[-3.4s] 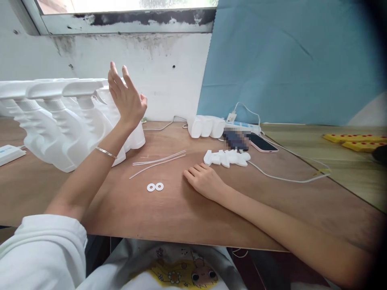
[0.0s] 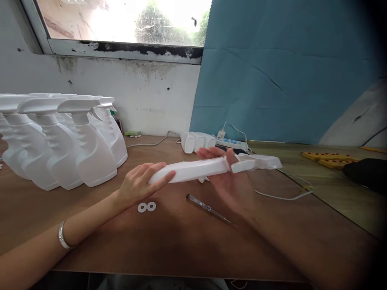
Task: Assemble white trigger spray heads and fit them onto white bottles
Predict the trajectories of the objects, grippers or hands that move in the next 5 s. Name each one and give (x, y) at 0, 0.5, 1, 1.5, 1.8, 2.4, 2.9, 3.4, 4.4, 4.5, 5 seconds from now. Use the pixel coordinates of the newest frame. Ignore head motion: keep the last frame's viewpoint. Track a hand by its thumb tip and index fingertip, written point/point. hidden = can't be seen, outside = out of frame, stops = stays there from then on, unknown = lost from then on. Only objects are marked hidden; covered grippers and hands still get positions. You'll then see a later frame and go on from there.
white plastic bottle body: (184, 171) (177, 174) (174, 168) (184, 163) (156, 145) (176, 140) (181, 144) stops
white trigger spray head: (257, 164) (260, 164) (246, 167) (276, 152) (352, 150) (323, 158) (314, 158) (308, 157) (302, 158) (300, 158) (293, 159)
thin translucent dip tube: hidden hidden hidden hidden (267, 144) (247, 157) (242, 161) (240, 163) (237, 165) stops
left hand: (162, 181)/(171, 173) (151, 164)/(155, 166) (159, 180)/(155, 160) (146, 149)/(167, 169) (141, 142)/(148, 146) (175, 150)/(180, 137) (178, 157)/(184, 140) (176, 155)/(186, 139) (163, 134)/(168, 115) (139, 113)/(133, 83) (98, 117)/(84, 106)
right hand: (228, 150)/(212, 152) (225, 155)/(220, 158) (224, 151)/(214, 154) (254, 138)/(239, 143) (327, 135)/(315, 139) (293, 141)/(285, 149) (284, 143)/(277, 151) (282, 144)/(272, 152) (280, 146)/(269, 153) (277, 146)/(267, 153) (274, 146)/(265, 154)

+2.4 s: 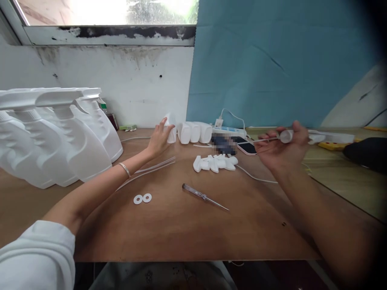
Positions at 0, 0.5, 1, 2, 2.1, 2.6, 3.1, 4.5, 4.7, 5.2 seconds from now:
white trigger spray head: (320, 137) (310, 137) (304, 138) (298, 139) (296, 139) (288, 141) (287, 140) (288, 140) (286, 139) (299, 131)
white bottle with trigger sprayer: (83, 146) (83, 146) (83, 146) (83, 146) (83, 146) (78, 143) (95, 136) (122, 131) (123, 131) (117, 132)
thin translucent dip tube: (242, 143) (237, 147) (235, 149) (232, 151) (230, 151) (229, 153) (227, 153) (226, 156) (225, 155) (246, 178)
left hand: (169, 141)/(173, 127) (174, 148)/(178, 130) (172, 146)/(181, 129) (152, 123)/(155, 102) (123, 102)/(111, 67) (78, 109)/(63, 98) (95, 94)/(85, 76) (123, 100)/(110, 83) (118, 99)/(113, 86) (118, 92)/(114, 73)
right hand: (289, 122)/(281, 131) (280, 124)/(272, 134) (278, 126)/(267, 135) (276, 128)/(264, 137) (273, 128)/(262, 137) (269, 129)/(259, 138) (266, 129)/(258, 138) (265, 130)/(254, 137) (266, 131)/(254, 138) (273, 125)/(271, 133)

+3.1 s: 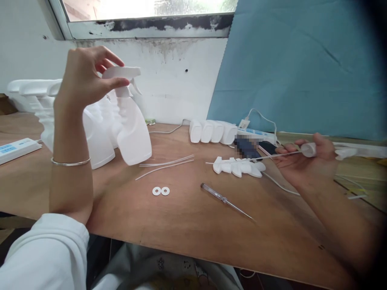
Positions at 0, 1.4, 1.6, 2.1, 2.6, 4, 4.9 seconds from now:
white trigger spray head: (346, 151) (348, 151) (346, 150) (373, 141) (178, 176) (161, 188) (139, 146)
white bottle with trigger sprayer: (131, 125) (148, 123) stops
thin translucent dip tube: (259, 158) (256, 160) (256, 160) (284, 188) (287, 201) (222, 186) (160, 159)
left hand: (135, 85)/(125, 67) (153, 92)/(142, 75) (148, 91)/(145, 78) (151, 84)/(150, 65) (185, 181)/(185, 173) (171, 195)/(173, 193) (134, 135)/(149, 135)
right hand: (315, 135)/(302, 145) (313, 136)/(298, 143) (315, 137)/(298, 144) (330, 131)/(327, 140) (185, 174)/(193, 172) (177, 191)/(175, 196) (147, 164)/(147, 170)

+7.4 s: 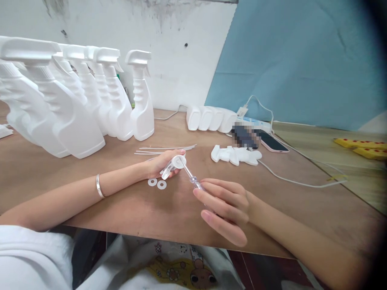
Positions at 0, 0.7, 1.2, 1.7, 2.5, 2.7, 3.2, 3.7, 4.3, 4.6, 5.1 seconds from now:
clear-handled screwdriver: (195, 181) (205, 188) (210, 162) (200, 180) (201, 178) (211, 160) (212, 157) (210, 153) (210, 153) (209, 154) (207, 156)
left hand: (185, 150)/(182, 164) (187, 152)/(183, 164) (186, 154)/(182, 165) (183, 149)/(179, 160) (182, 148)/(180, 159) (182, 149)/(179, 159) (182, 149)/(179, 159) (182, 150)/(179, 159) (181, 149)/(179, 159) (184, 152)/(178, 163) (188, 158)/(183, 167)
right hand: (205, 207)/(209, 218) (199, 188)/(199, 197) (211, 166)/(213, 165) (192, 185)/(192, 190) (195, 179)/(191, 185) (209, 165)/(201, 172) (207, 161)/(202, 169) (208, 154)/(207, 167) (210, 154)/(210, 168) stops

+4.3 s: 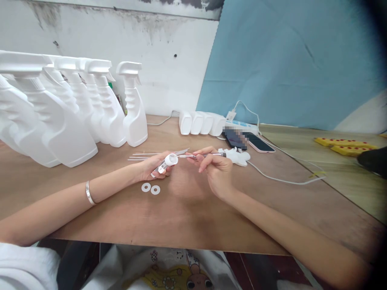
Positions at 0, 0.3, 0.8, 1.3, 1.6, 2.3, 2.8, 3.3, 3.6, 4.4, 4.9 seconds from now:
white trigger spray head: (167, 163) (167, 166) (168, 172) (168, 169) (168, 168) (166, 171) stops
clear-handled screwdriver: (200, 156) (199, 157) (197, 160) (202, 167) (198, 178) (190, 191) (198, 170) (196, 165) (194, 165) (194, 184) (191, 175)
left hand: (174, 154)/(171, 163) (176, 156)/(170, 167) (180, 163)/(176, 171) (178, 158)/(174, 168) (177, 158)/(172, 169) (177, 164)/(169, 173) stops
right hand: (198, 157)/(200, 171) (200, 156)/(202, 168) (198, 158)/(201, 170) (196, 174)/(192, 183) (195, 182)/(189, 187) (186, 193)/(180, 190) (197, 174)/(188, 182) (194, 163)/(189, 171) (192, 162)/(192, 167) (195, 166)/(192, 168) (190, 165)/(187, 167)

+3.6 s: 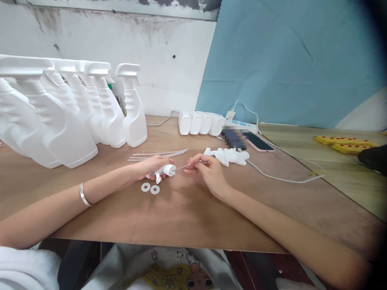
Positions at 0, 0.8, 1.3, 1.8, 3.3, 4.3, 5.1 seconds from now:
white trigger spray head: (166, 172) (165, 173) (164, 174) (163, 159) (203, 150) stops
white bottle with trigger sprayer: (134, 112) (134, 112) (134, 112) (134, 112) (134, 112) (164, 96) (176, 120)
clear-handled screwdriver: (192, 164) (193, 183) (190, 174) (189, 172) (191, 188) (193, 199) (193, 199)
white ring washer: hidden (176, 191) (176, 190) (164, 197) stops
left hand: (176, 163)/(170, 171) (175, 163)/(170, 171) (176, 163)/(169, 171) (168, 149)/(170, 158) (134, 55)/(120, 26) (153, 43)/(136, 10) (175, 47)/(202, 78)
right hand: (191, 161)/(191, 167) (194, 165)/(191, 167) (189, 164)/(186, 167) (188, 163)/(188, 161) (185, 178)/(177, 169) (191, 157)/(190, 152) (188, 169)/(181, 155)

